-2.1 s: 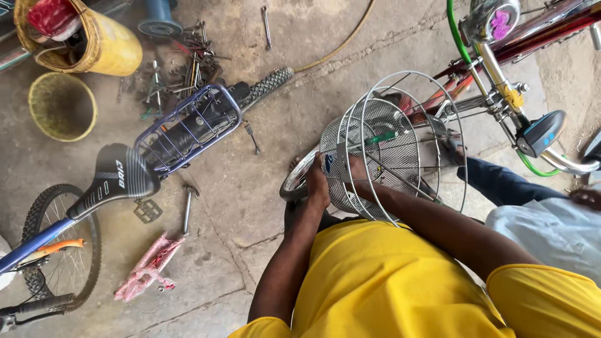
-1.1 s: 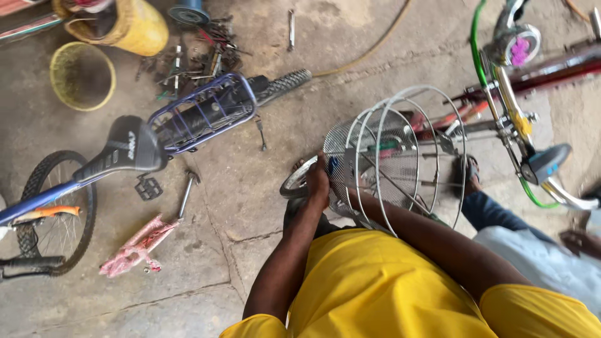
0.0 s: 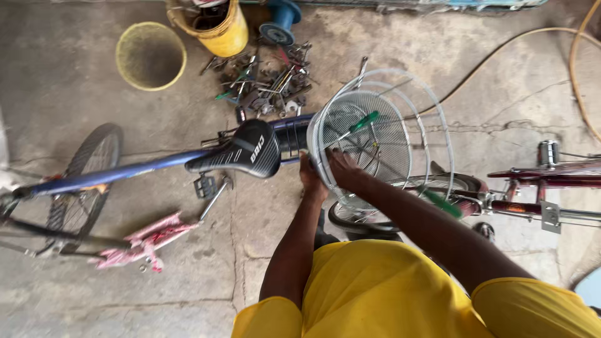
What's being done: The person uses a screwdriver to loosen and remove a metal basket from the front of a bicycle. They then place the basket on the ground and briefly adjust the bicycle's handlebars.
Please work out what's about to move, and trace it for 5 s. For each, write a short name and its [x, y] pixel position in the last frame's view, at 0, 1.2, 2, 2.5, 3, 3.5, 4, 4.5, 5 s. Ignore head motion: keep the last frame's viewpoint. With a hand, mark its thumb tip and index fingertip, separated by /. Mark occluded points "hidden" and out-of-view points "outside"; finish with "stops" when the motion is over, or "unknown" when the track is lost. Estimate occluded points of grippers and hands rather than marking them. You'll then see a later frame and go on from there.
long dark green screwdriver: [424, 192] [380, 175] [383, 176] [386, 176] [401, 185] [411, 189] [413, 192] stops
right hand: [333, 171]/[324, 161] [325, 159]/[330, 163] [325, 160]/[325, 158] [324, 159]/[324, 157] [324, 157]/[330, 162] [325, 160]/[331, 162] stops

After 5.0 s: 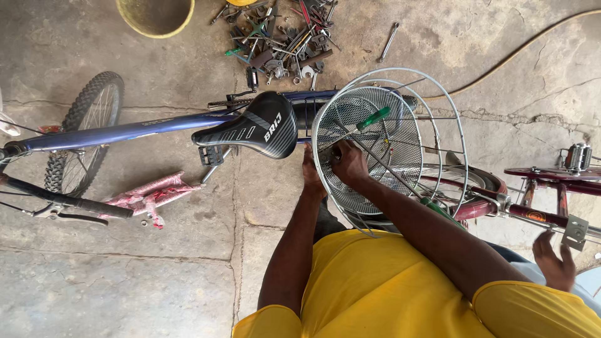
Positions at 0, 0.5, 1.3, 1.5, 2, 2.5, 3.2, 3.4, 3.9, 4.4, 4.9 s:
long dark green screwdriver: [421, 198] [422, 198] [422, 199] [423, 198] [425, 196] [404, 179] [424, 198] [425, 200] [426, 199] [430, 200] [432, 200]
left hand: [305, 147]/[328, 144] [305, 147]/[326, 141] [311, 152]/[324, 144] [315, 156]/[325, 150] [314, 161]/[323, 153] [331, 167]/[325, 163] [323, 160]/[324, 157] [321, 162]/[323, 156] [326, 166]/[326, 163] [335, 167]/[327, 160] [326, 166]/[327, 164]
right hand: [333, 151]/[333, 148] [333, 153]/[338, 156] [332, 157]/[336, 152] [334, 161]/[334, 151] [332, 159]/[332, 153] [336, 159]/[332, 160] [326, 163]/[329, 159] stops

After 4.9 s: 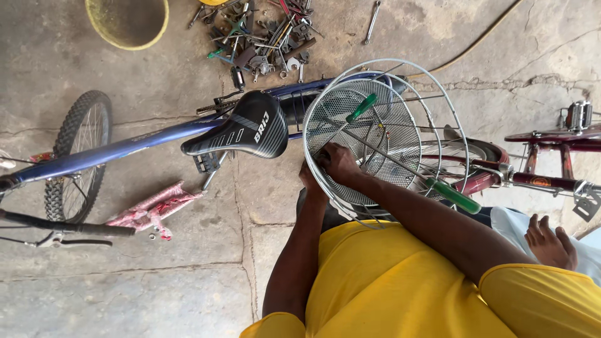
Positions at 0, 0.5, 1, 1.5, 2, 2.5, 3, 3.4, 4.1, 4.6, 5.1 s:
silver wire basket: [377, 142] [372, 145] [360, 148] [359, 152] [356, 138] [369, 142] [426, 147] [498, 139] [482, 125] [484, 89] [587, 74]
short bright green screwdriver: [359, 109] [357, 112] [385, 133] [384, 148] hidden hidden hidden hidden hidden hidden hidden
long dark green screwdriver: [430, 182] [427, 185] hidden hidden hidden hidden [399, 243] [447, 283] [422, 325] [435, 335] [444, 294]
dark metal spanner: hidden hidden hidden hidden hidden hidden [367, 156] [481, 219] [456, 270] [463, 281] [488, 251]
left hand: [320, 161]/[320, 158] [305, 159]/[314, 150] [296, 165]/[303, 162] [311, 181]/[298, 178] [311, 167]/[301, 160] [306, 152]/[304, 152] [318, 141]/[314, 153] [379, 117]/[369, 126] [427, 106]/[404, 106] [431, 77]/[418, 80] [450, 195]/[439, 196]
right hand: [319, 159]/[325, 155] [334, 154]/[330, 158] [365, 152]/[367, 144] [359, 162]/[364, 157] [353, 143]/[363, 148] [348, 144]/[351, 143] [386, 185]/[389, 187] [492, 255]/[494, 255] [456, 294]/[449, 293] [458, 306]/[452, 306] [493, 269]/[485, 267]

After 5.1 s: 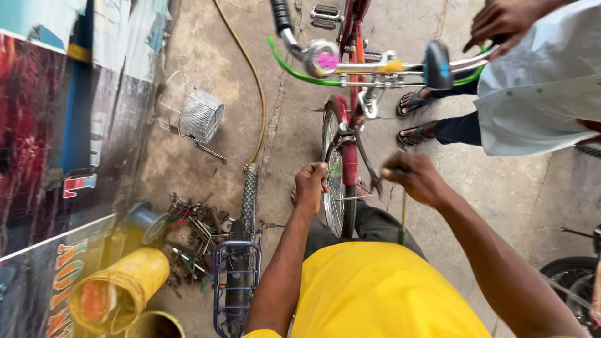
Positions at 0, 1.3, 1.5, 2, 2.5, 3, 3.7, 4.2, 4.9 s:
short bright green screwdriver: hidden [438, 136] [423, 149] [364, 191] [434, 175] [407, 119] [415, 157] hidden hidden
long dark green screwdriver: [403, 214] [419, 141] [413, 149] [384, 121] [492, 129] [453, 77] [439, 1] stops
dark metal spanner: [367, 161] [308, 74] [307, 65] [341, 38] [371, 42] stops
left hand: [323, 160]/[326, 164] [295, 104]/[286, 105] [300, 88]/[291, 91] [334, 60]/[320, 55] [409, 120]/[421, 95] [402, 80]/[394, 77] [365, 104]/[364, 104] [345, 107]/[346, 107] [344, 96]/[348, 104]
right hand: [382, 168]/[383, 168] [462, 77]/[432, 105] [452, 96]/[424, 119] [361, 160]/[358, 178] [415, 115]/[412, 152] [421, 49]/[403, 82] [401, 124]/[393, 129] [367, 110]/[375, 109] [345, 105]/[346, 107]

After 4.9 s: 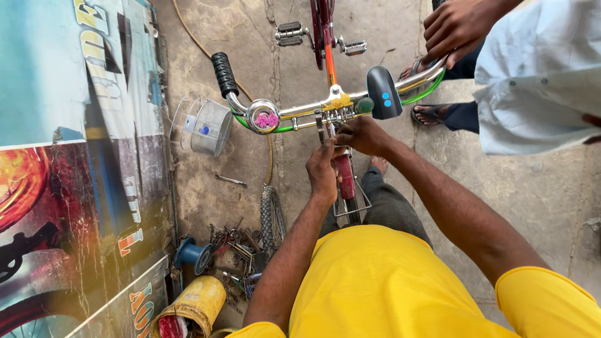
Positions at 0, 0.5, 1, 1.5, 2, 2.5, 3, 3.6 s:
short bright green screwdriver: hidden hidden hidden hidden [384, 187] [348, 191] [320, 190] [315, 123]
small metal plate with holes: hidden hidden [329, 140] [336, 176] [349, 180] hidden hidden hidden
left hand: [328, 142]/[337, 142] [327, 146]/[340, 151] [339, 148]/[340, 151] [327, 155]/[347, 156] [346, 155]/[361, 161] [320, 162]/[344, 173] [294, 183]/[315, 184] [313, 138]/[320, 154]
right hand: [335, 140]/[338, 139] [341, 144]/[343, 146] [340, 139]/[347, 141] [353, 163]/[351, 168] [362, 147]/[357, 156] [342, 141]/[335, 154] [314, 123]/[297, 144] [346, 129]/[350, 129]

